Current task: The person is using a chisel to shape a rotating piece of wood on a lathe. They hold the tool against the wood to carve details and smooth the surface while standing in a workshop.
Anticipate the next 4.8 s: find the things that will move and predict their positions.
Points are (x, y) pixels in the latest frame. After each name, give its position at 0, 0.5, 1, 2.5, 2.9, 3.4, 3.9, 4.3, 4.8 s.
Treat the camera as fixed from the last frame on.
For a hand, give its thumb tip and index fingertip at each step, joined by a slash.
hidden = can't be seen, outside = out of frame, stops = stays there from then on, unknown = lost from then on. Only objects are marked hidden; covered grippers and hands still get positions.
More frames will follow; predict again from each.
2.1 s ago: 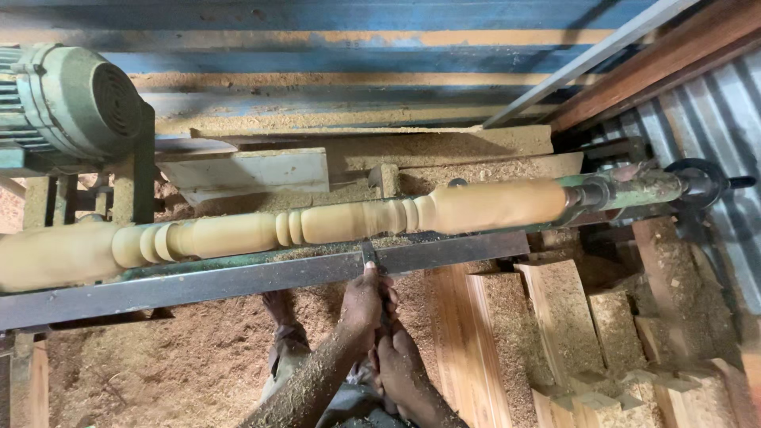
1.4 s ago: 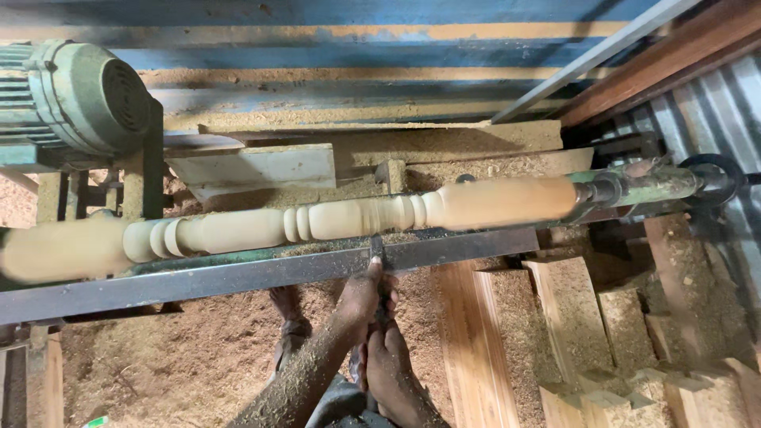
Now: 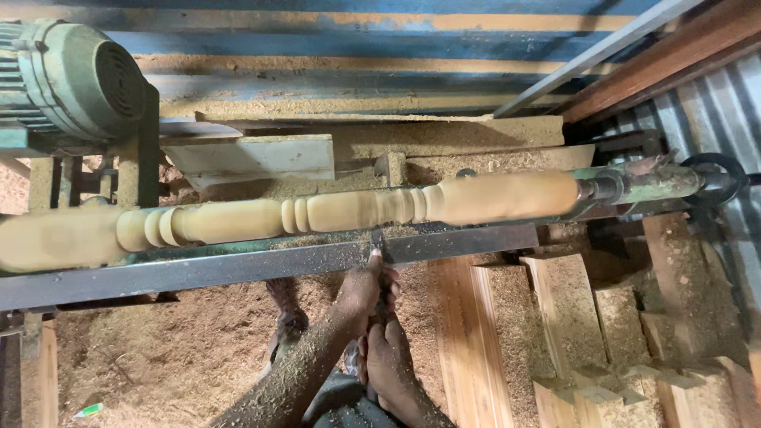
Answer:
dark metal turning chisel: (379, 311) (395, 307) (398, 305) (393, 305) (392, 303) (409, 308) (381, 316) (377, 316) (384, 312)
right hand: (378, 313)/(362, 316) (394, 314)/(390, 302) (397, 313)/(386, 311) (390, 309)/(377, 304) (392, 306)/(380, 305) (410, 310)/(404, 324) (376, 323)/(365, 320) (375, 322)/(361, 330) (379, 318)/(369, 312)

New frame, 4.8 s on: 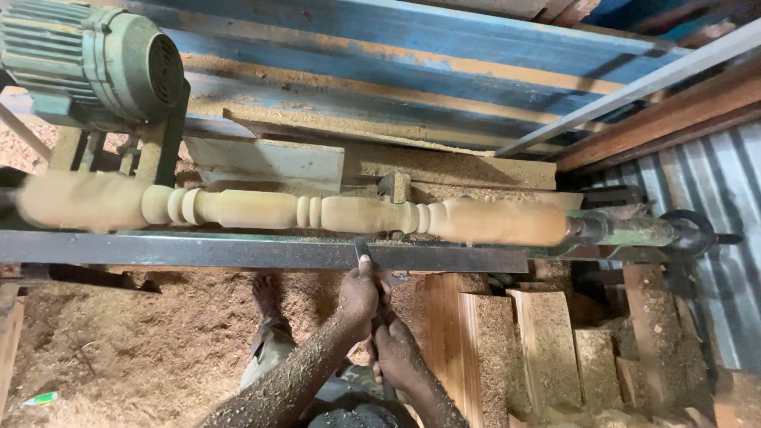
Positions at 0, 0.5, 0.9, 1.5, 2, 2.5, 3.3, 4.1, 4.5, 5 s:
left hand: (362, 259)/(380, 277) (359, 256)/(377, 275) (360, 256)/(381, 271) (360, 258)/(379, 278) (366, 258)/(386, 276) (363, 257)/(379, 283) (367, 257)/(387, 278) (374, 255)/(390, 277) stops
right hand: (377, 316)/(366, 310) (359, 315)/(349, 325) (389, 307)/(378, 311) (366, 315)/(359, 322) (380, 312)/(369, 325) (358, 319)/(352, 330) (373, 315)/(357, 322) (389, 307)/(373, 315) (385, 309)/(377, 300) (397, 309)/(386, 319)

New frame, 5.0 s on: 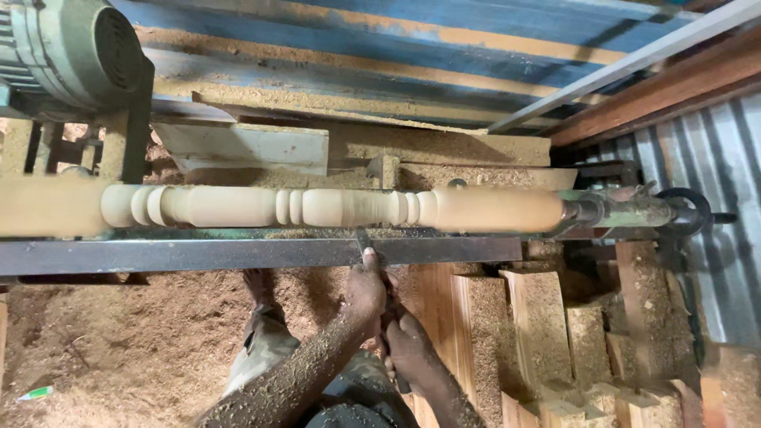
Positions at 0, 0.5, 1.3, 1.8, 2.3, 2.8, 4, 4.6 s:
dark metal turning chisel: (385, 306) (366, 308) (387, 304) (347, 325) (219, 340) (219, 324) (228, 323) (192, 324)
left hand: (367, 253)/(386, 277) (367, 253)/(379, 279) (362, 254)/(383, 271) (345, 266)/(362, 288) (208, 284)/(231, 302) (204, 266)/(224, 291) (208, 272)/(228, 286) (187, 271)/(203, 296)
right hand: (388, 309)/(377, 320) (359, 315)/(346, 315) (387, 309)/(378, 317) (340, 324)/(329, 339) (211, 358)/(224, 342) (217, 336)/(209, 352) (218, 331)/(214, 336) (186, 337)/(187, 334)

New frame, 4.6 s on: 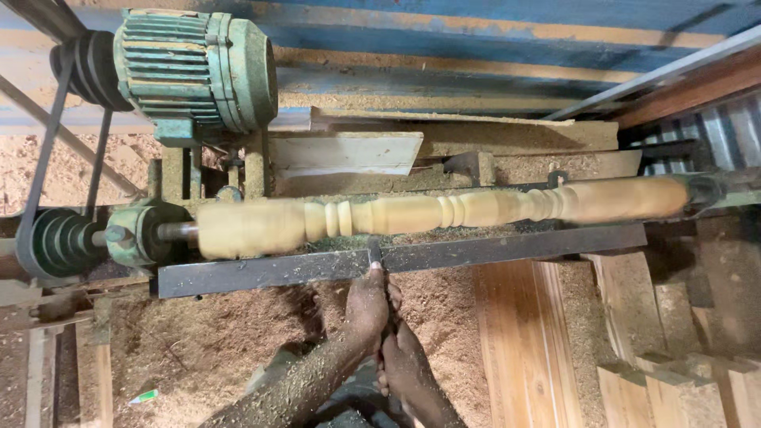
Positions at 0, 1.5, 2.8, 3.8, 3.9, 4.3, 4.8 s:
dark metal turning chisel: (388, 315) (384, 322) (409, 314) (437, 308) (433, 308) (399, 316) (416, 315)
left hand: (374, 270)/(393, 290) (387, 270)/(402, 290) (391, 267)/(408, 285) (414, 259)/(436, 278) (412, 261)/(433, 276) (398, 266)/(413, 284) (399, 270)/(417, 281)
right hand: (389, 326)/(379, 324) (377, 334)/(366, 341) (410, 323)/(402, 328) (440, 309)/(431, 308) (434, 316)/(423, 316) (390, 329)/(381, 337) (419, 330)/(408, 321)

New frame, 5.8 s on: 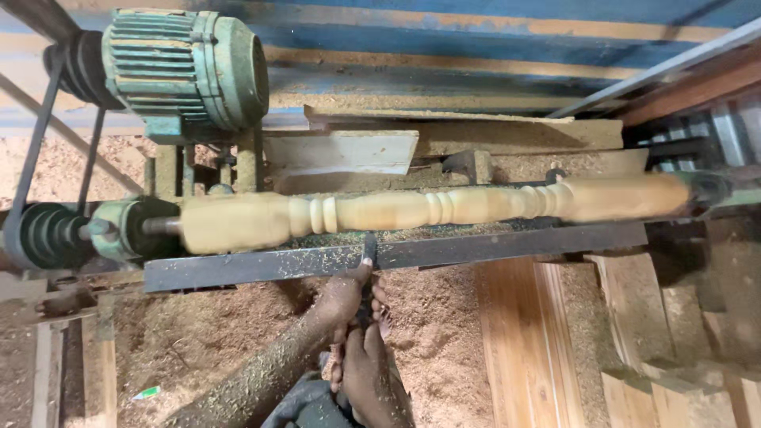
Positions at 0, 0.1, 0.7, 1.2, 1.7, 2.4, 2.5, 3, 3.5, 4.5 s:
dark metal turning chisel: (363, 315) (364, 316) (398, 310) (368, 319) (388, 315) (417, 320) (424, 317) (389, 311) (406, 305) (384, 341)
left hand: (363, 265)/(380, 284) (362, 266)/(378, 286) (372, 260)/(390, 273) (362, 266)/(380, 287) (370, 266)/(391, 281) (406, 269)/(423, 286) (407, 269)/(424, 284) (388, 264)/(404, 285) (384, 260)/(405, 270) (351, 286)/(381, 305)
right hand: (355, 328)/(345, 336) (352, 329)/(345, 336) (395, 314)/(389, 327) (357, 332)/(349, 339) (392, 321)/(383, 338) (417, 336)/(407, 340) (428, 332)/(420, 343) (378, 326)/(381, 315) (407, 316)/(400, 313) (384, 380)/(392, 370)

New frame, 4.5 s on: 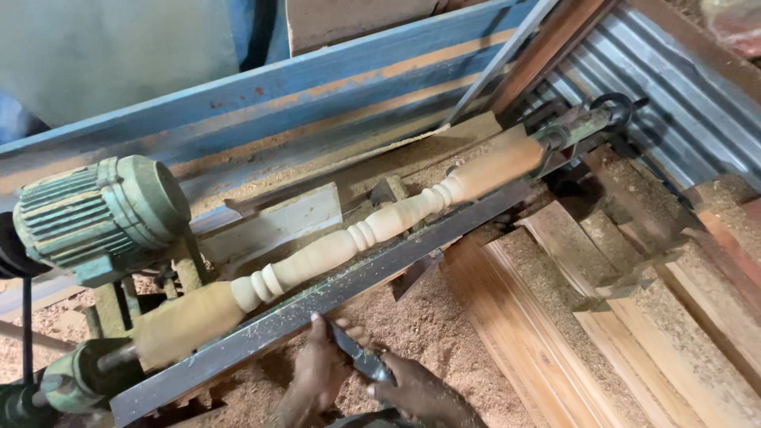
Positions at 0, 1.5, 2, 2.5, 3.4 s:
dark metal turning chisel: (360, 355) (444, 261) (441, 272) (442, 269) (445, 264)
left hand: (313, 322)/(347, 327) (411, 241)/(430, 245) (413, 241)/(437, 253) (416, 240)/(438, 243) (419, 232)/(438, 238)
right hand: (371, 388)/(377, 379) (452, 260)/(450, 281) (445, 273)/(444, 295) (449, 277)/(443, 293) (450, 271)/(446, 284)

